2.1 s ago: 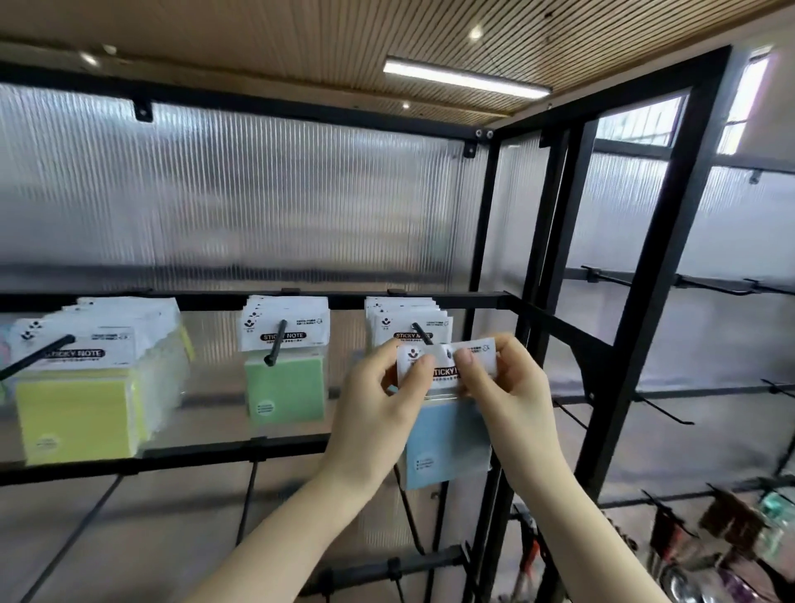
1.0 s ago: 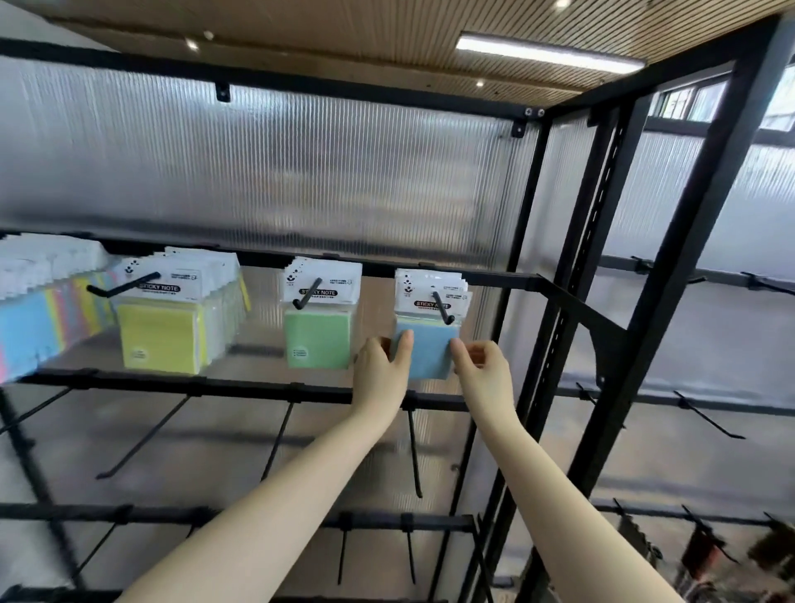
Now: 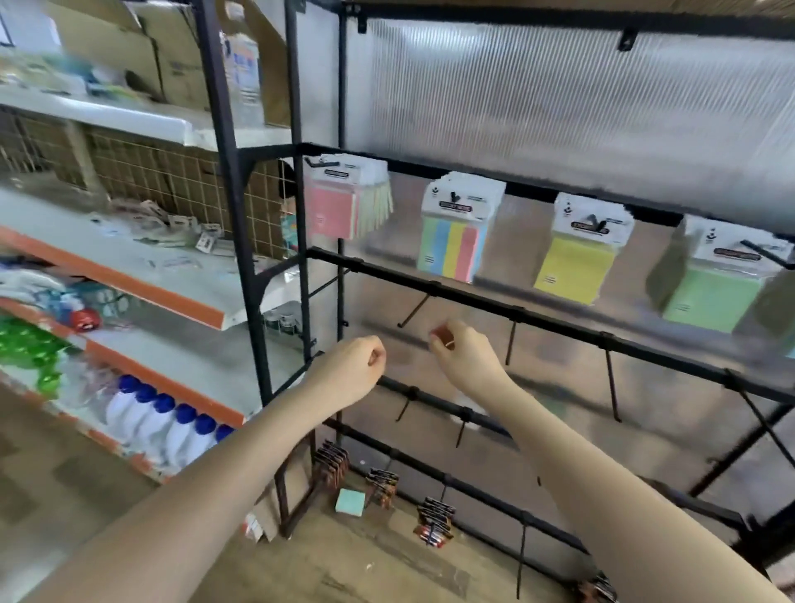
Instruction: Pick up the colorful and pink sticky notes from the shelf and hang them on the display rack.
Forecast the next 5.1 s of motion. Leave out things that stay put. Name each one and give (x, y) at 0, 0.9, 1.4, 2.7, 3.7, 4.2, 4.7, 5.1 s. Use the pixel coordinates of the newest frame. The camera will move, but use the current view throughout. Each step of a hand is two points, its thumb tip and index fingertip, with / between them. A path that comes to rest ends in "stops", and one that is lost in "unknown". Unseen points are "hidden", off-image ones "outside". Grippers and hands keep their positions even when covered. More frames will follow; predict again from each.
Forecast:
yellow sticky note pack: hidden (171, 261) (171, 261) (168, 245) (195, 272) (211, 332) (279, 386) (432, 350)
multicolor striped sticky note pack: hidden (239, 264) (239, 264) (230, 268) (211, 279) (231, 326) (265, 422) (411, 395)
left hand: (382, 355)/(386, 354) (143, 317)/(156, 318) (135, 278)/(149, 274) (163, 244)/(156, 247) (195, 254)/(195, 253) (210, 300)/(210, 303) (277, 339)/(274, 351) (430, 316)/(426, 315)
right hand: (432, 334)/(433, 337) (174, 295)/(181, 300) (174, 274)/(178, 276) (231, 268)/(228, 270) (218, 270)/(221, 262) (245, 310)/(236, 316) (301, 355)/(300, 355) (440, 329)/(443, 314)

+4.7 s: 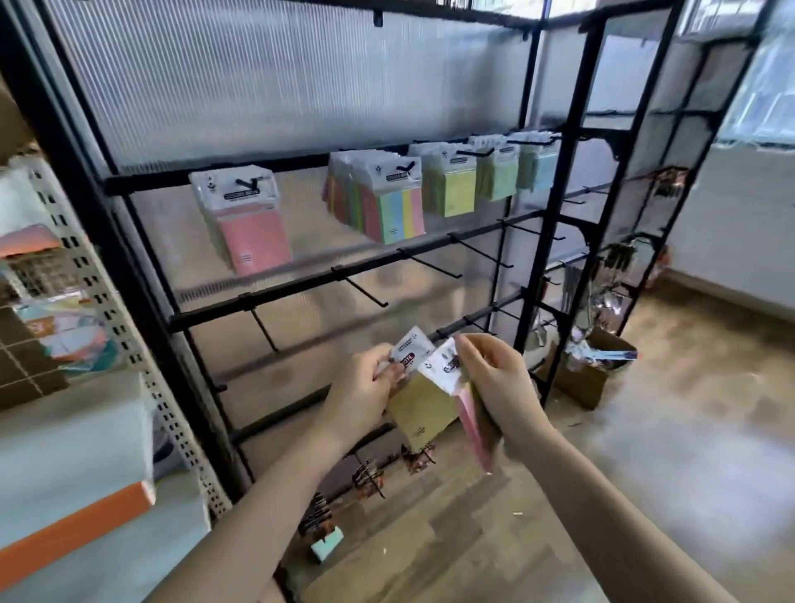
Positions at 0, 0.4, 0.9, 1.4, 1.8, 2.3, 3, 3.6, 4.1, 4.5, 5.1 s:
yellow sticky note pack: (419, 398) (472, 280) (479, 200) (483, 184) (463, 186) (444, 189) (457, 190) stops
multicolor striped sticky note pack: (470, 410) (509, 307) (509, 214) (510, 201) (492, 207) (468, 207) (472, 212) (423, 210) (405, 211) (402, 209) (394, 215)
left hand: (404, 358)/(418, 365) (476, 253)/(481, 252) (483, 160)/(480, 160) (492, 149)/(490, 151) (475, 150)/(465, 153) (448, 152)/(432, 152) (474, 178)/(479, 172) (409, 160)/(416, 155) (386, 181)/(366, 169) (394, 206)/(372, 201) (387, 282)/(373, 277)
right hand: (456, 338)/(446, 343) (490, 256)/(490, 244) (500, 162)/(498, 173) (504, 154)/(500, 171) (482, 163)/(482, 164) (464, 163)/(476, 165) (470, 166)/(476, 165) (420, 163)/(420, 151) (409, 190)/(417, 163) (409, 198)/(418, 181) (434, 253)/(432, 259)

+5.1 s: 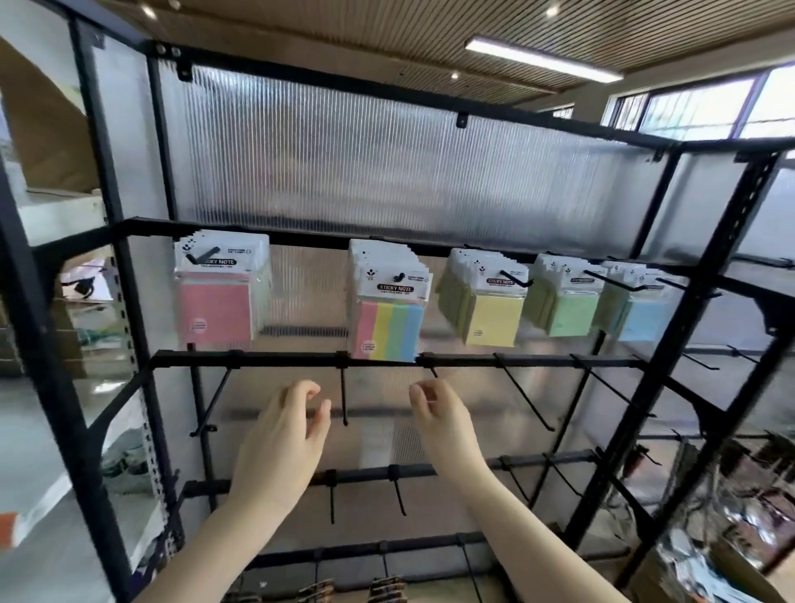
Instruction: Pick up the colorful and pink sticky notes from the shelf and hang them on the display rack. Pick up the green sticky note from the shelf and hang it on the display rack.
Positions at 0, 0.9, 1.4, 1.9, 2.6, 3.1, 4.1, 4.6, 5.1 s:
left hand: (326, 407)/(317, 392) outside outside outside outside outside outside outside outside
right hand: (413, 387)/(410, 392) outside outside outside outside outside outside outside outside

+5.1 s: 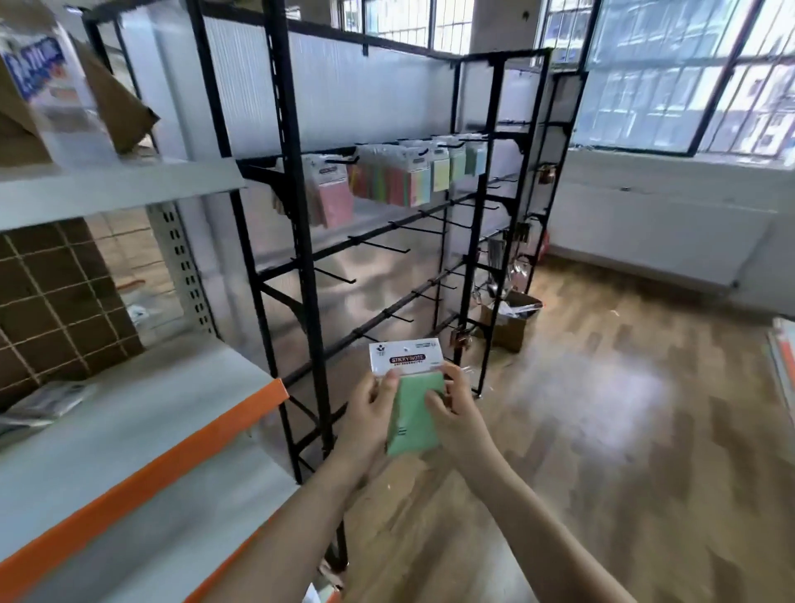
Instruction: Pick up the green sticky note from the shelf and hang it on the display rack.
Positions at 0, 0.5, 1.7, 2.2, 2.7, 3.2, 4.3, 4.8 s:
green sticky note pack: (411, 400) (477, 309) (504, 190) (498, 169) (497, 158) (489, 162) (465, 159) (463, 159)
left hand: (397, 367)/(406, 379) (470, 282)/(472, 287) (506, 163)/(504, 166) (496, 142)/(496, 146) (493, 131)/(492, 135) (484, 139)/(483, 137) (459, 149)/(445, 135) (463, 192)/(458, 196)
right hand: (425, 393)/(428, 367) (487, 274)/(482, 282) (511, 163)/(510, 163) (502, 145)/(500, 146) (493, 132)/(493, 134) (482, 141)/(486, 140) (466, 149)/(462, 140) (474, 188)/(474, 194)

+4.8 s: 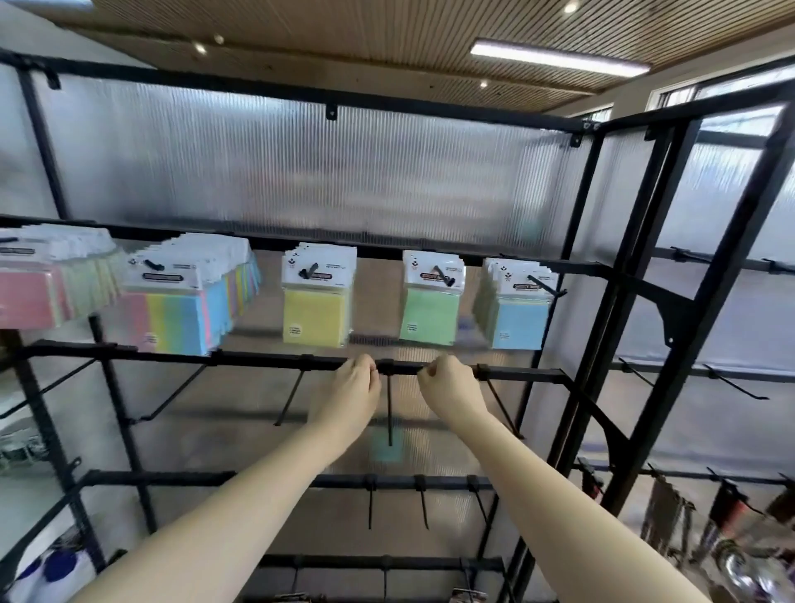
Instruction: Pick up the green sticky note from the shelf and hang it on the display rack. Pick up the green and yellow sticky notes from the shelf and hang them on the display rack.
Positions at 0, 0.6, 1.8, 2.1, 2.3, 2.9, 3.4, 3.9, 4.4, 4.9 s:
left hand: (373, 366)/(371, 370) (25, 475)/(37, 470) outside outside outside outside outside outside outside outside
right hand: (426, 370)/(427, 383) (75, 460)/(90, 465) outside outside outside outside outside outside outside outside

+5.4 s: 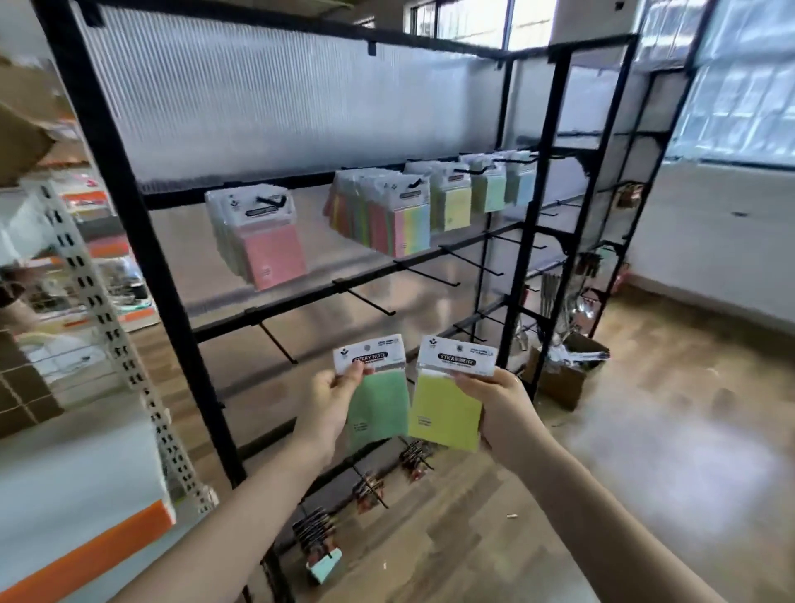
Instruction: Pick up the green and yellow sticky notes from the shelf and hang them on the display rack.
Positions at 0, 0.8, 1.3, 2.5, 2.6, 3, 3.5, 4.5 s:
green sticky note pack: (375, 394) (498, 246) (530, 211) (501, 188) stops
yellow sticky note pack: (448, 400) (538, 281) (556, 235) (519, 204) (516, 204) (513, 219) (513, 211) (459, 202)
left hand: (361, 362)/(373, 376) (497, 214)/(496, 231) (530, 190)/(533, 200) (495, 166)/(484, 160) (491, 166)/(481, 161) (500, 179)/(493, 185) (511, 184)/(505, 187) (454, 183)/(432, 186)
right hand: (451, 380)/(446, 372) (517, 229)/(519, 230) (540, 183)/(562, 198) (508, 165)/(516, 161) (504, 166)/(516, 163) (516, 179)/(519, 178) (505, 183)/(501, 178) (462, 181)/(465, 170)

